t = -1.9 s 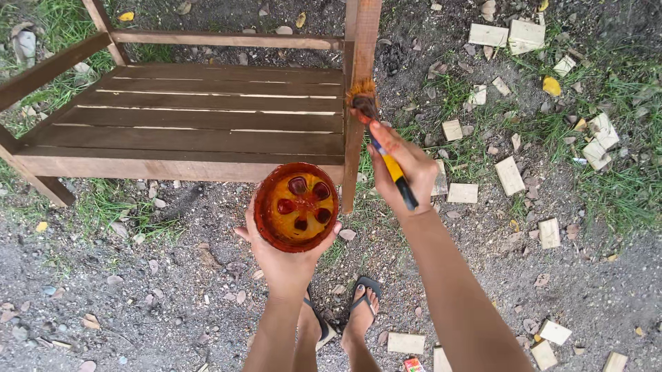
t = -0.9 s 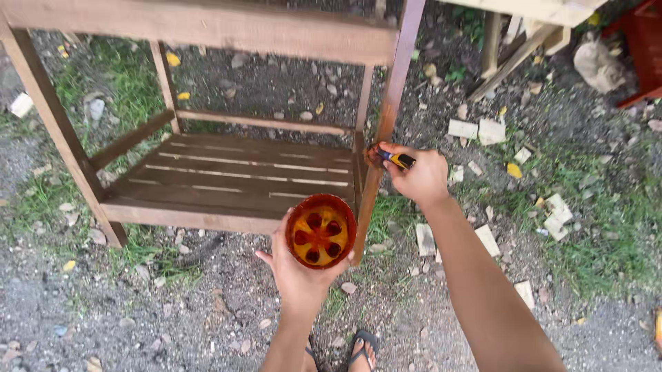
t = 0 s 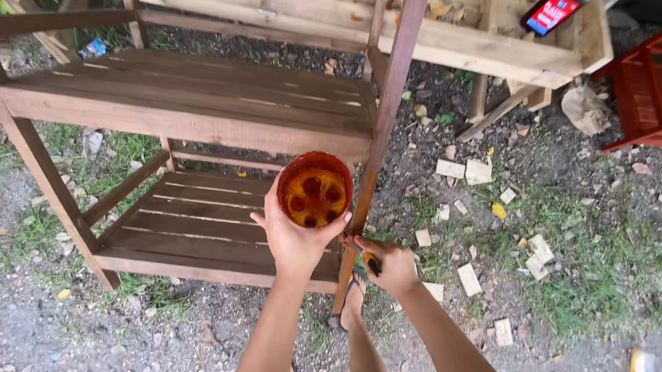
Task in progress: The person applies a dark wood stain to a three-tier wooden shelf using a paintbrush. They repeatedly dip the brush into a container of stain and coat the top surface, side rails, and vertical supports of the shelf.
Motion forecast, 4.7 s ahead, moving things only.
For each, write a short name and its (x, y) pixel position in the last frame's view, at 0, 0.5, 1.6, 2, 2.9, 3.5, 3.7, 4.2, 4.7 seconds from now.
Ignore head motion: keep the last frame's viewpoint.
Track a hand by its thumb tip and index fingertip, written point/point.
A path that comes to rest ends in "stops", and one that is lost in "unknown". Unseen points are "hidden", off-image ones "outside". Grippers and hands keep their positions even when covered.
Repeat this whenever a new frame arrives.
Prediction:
cut plastic bottle cup of stain: (314, 190) (307, 172) outside outside outside outside outside outside (315, 9)
paintbrush with yellow and black handle: (361, 252) (385, 163) outside outside (391, 98) outside outside (396, 163) (599, 18)
left hand: (346, 215)/(288, 174) (343, 197)/(275, 153) outside outside outside (391, 19)/outside (383, 16)/outside (372, 21)/outside (345, 84)/outside
right hand: (365, 252)/(357, 240) (392, 169)/(378, 151) outside outside (384, 107)/(391, 80) outside outside (385, 171)/(389, 152) (550, 12)/outside

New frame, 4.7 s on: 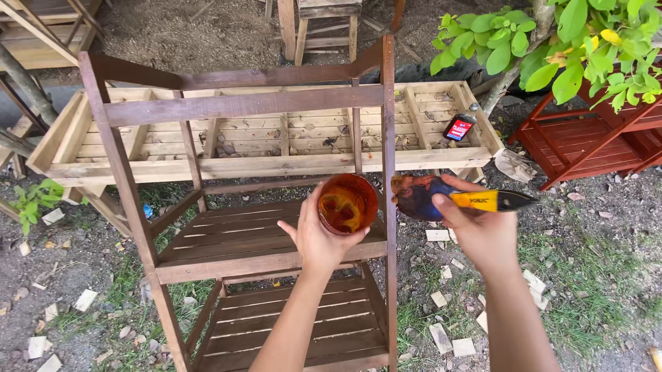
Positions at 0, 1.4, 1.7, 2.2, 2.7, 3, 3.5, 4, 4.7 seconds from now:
cut plastic bottle cup of stain: (346, 205) (369, 224) (313, 212) (216, 239) (196, 217) (171, 208) (100, 190) (84, 185) (89, 199)
paintbrush with yellow and black handle: (455, 198) (370, 227) (300, 223) (206, 244) (179, 234) (243, 194) (183, 165) (173, 100) (152, 142)
left hand: (367, 231)/(321, 183) (381, 245)/(341, 199) (306, 231)/(280, 191) (229, 258)/(190, 213) (217, 241)/(160, 190) (199, 242)/(133, 186) (128, 212)/(62, 176) (107, 208)/(52, 171) (111, 218)/(62, 186)
right hand: (438, 200)/(445, 181) (356, 237)/(364, 209) (290, 235)/(294, 212) (197, 255)/(201, 233) (166, 243)/(174, 222) (233, 190)/(246, 174) (171, 167)/(190, 149) (163, 104)/(172, 87) (146, 147)/(149, 133)

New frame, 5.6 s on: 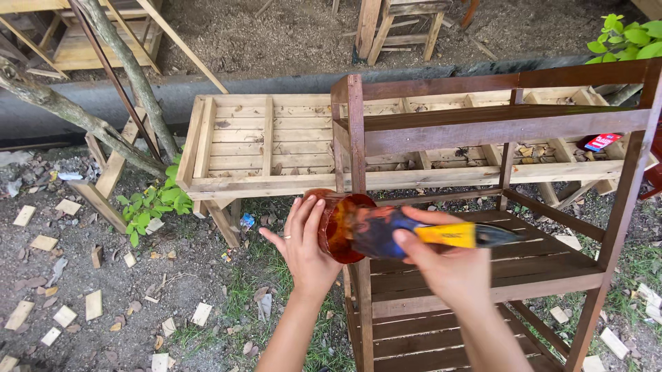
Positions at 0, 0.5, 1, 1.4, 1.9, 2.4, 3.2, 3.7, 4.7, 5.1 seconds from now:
cut plastic bottle cup of stain: (337, 225) (352, 202) (351, 188) (347, 193) (333, 216) (314, 216) (312, 226) (322, 253) (337, 308) (321, 318)
paintbrush with yellow and black handle: (419, 234) (381, 223) (386, 219) (391, 219) (409, 145) (388, 182) (384, 174) (384, 304) (374, 182) (371, 244)
left hand: (353, 240)/(320, 200) (347, 216)/(349, 196) (343, 203)/(351, 192) (345, 208)/(331, 168) (351, 244)/(306, 197) (339, 236)/(288, 200) (338, 245)/(286, 211) (348, 272)/(297, 239) (367, 325)/(307, 292) (352, 335)/(296, 305)
right hand: (403, 238)/(409, 215) (358, 225)/(365, 210) (361, 215)/(364, 202) (363, 222)/(370, 191) (394, 144)/(405, 125) (378, 184)/(384, 169) (376, 177)/(379, 162) (379, 306)/(378, 292) (368, 187)/(369, 176) (368, 247)/(372, 236)

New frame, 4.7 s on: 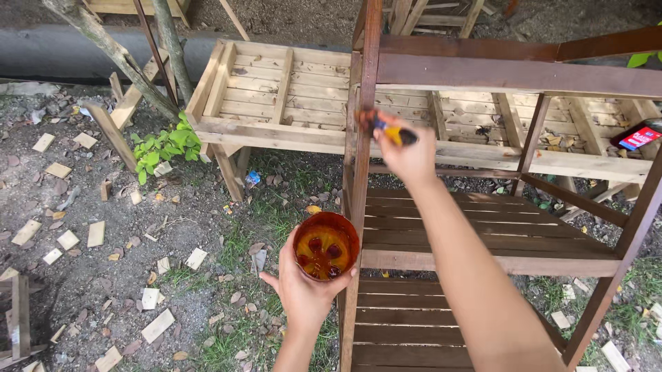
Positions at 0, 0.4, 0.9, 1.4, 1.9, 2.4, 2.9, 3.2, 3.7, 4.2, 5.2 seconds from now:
cut plastic bottle cup of stain: (326, 247) (308, 256) (312, 312) (316, 316) (317, 318) (315, 319) (310, 332) (312, 338) (314, 350) (307, 368) outside
paintbrush with yellow and black handle: (385, 127) (373, 195) (360, 337) (398, 224) (388, 246) (366, 334) (379, 283) outside (367, 342) (359, 353) outside
left hand: (355, 269)/(297, 226) (337, 278)/(285, 239) (335, 337)/(289, 293) (340, 342)/(292, 298) (342, 340)/(293, 302) (340, 339)/(291, 303) (335, 357)/(287, 317) (333, 360)/(289, 322) outside/(293, 331) outside/(286, 354) outside
right hand: (378, 132)/(381, 120) (369, 199)/(374, 187) (357, 341)/(360, 327) (392, 226)/(400, 211) (377, 249)/(384, 238) (358, 330)/(360, 330) (374, 286)/(377, 276) (357, 370)/(353, 361) (370, 337)/(364, 330) (365, 361)/(358, 346) outside

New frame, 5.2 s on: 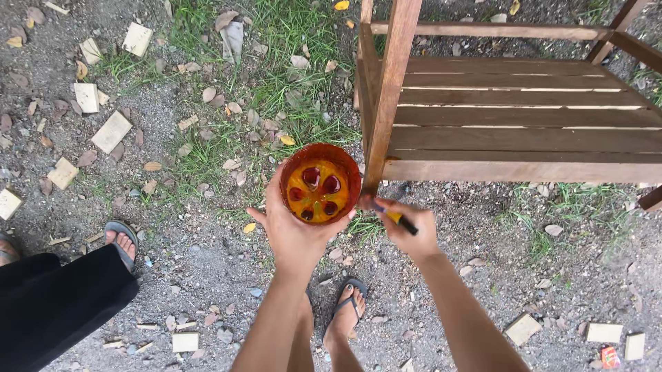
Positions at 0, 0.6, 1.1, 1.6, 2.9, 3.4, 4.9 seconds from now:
cut plastic bottle cup of stain: (321, 184) (322, 201) (323, 202) (325, 168) (333, 136) (352, 147) outside
paintbrush with yellow and black handle: (389, 213) (388, 212) (385, 205) (416, 105) outside hidden hidden
left hand: (351, 212)/(283, 165) (351, 229)/(288, 179) (352, 234)/(289, 181) (360, 202)/(283, 142) (370, 182)/(285, 102) (385, 188)/(300, 103) outside
right hand: (382, 211)/(382, 202) (384, 207)/(383, 214) (385, 207)/(376, 207) (416, 100)/(419, 81) outside (380, 173)/(389, 163) unknown

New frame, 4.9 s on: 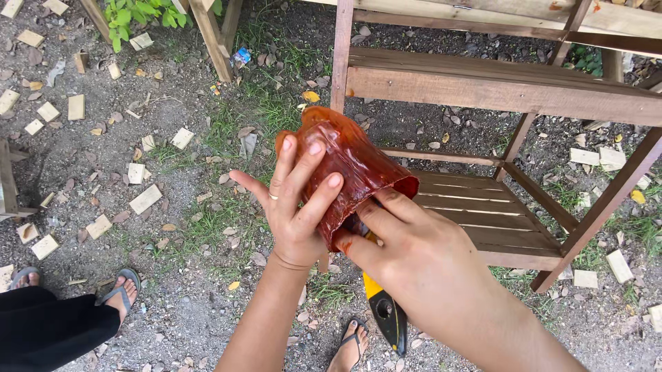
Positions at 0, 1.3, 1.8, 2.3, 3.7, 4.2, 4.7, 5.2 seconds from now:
cut plastic bottle cup of stain: (346, 174) (376, 187) (374, 194) (361, 206) (370, 69) outside outside outside
paintbrush with yellow and black handle: (372, 274) (486, 206) (438, 264) (480, 215) (457, 127) outside outside outside
left hand: (330, 189)/(340, 179) (356, 199)/(366, 155) (388, 225)/(342, 167) (384, 236)/(332, 185) (397, 113)/(339, 36) (405, 25)/outside (373, 12)/outside outside
right hand: (372, 268)/(352, 243) (479, 203)/(485, 192) (442, 292)/(443, 259) (529, 255)/(501, 235) (474, 126)/(476, 131) outside outside outside

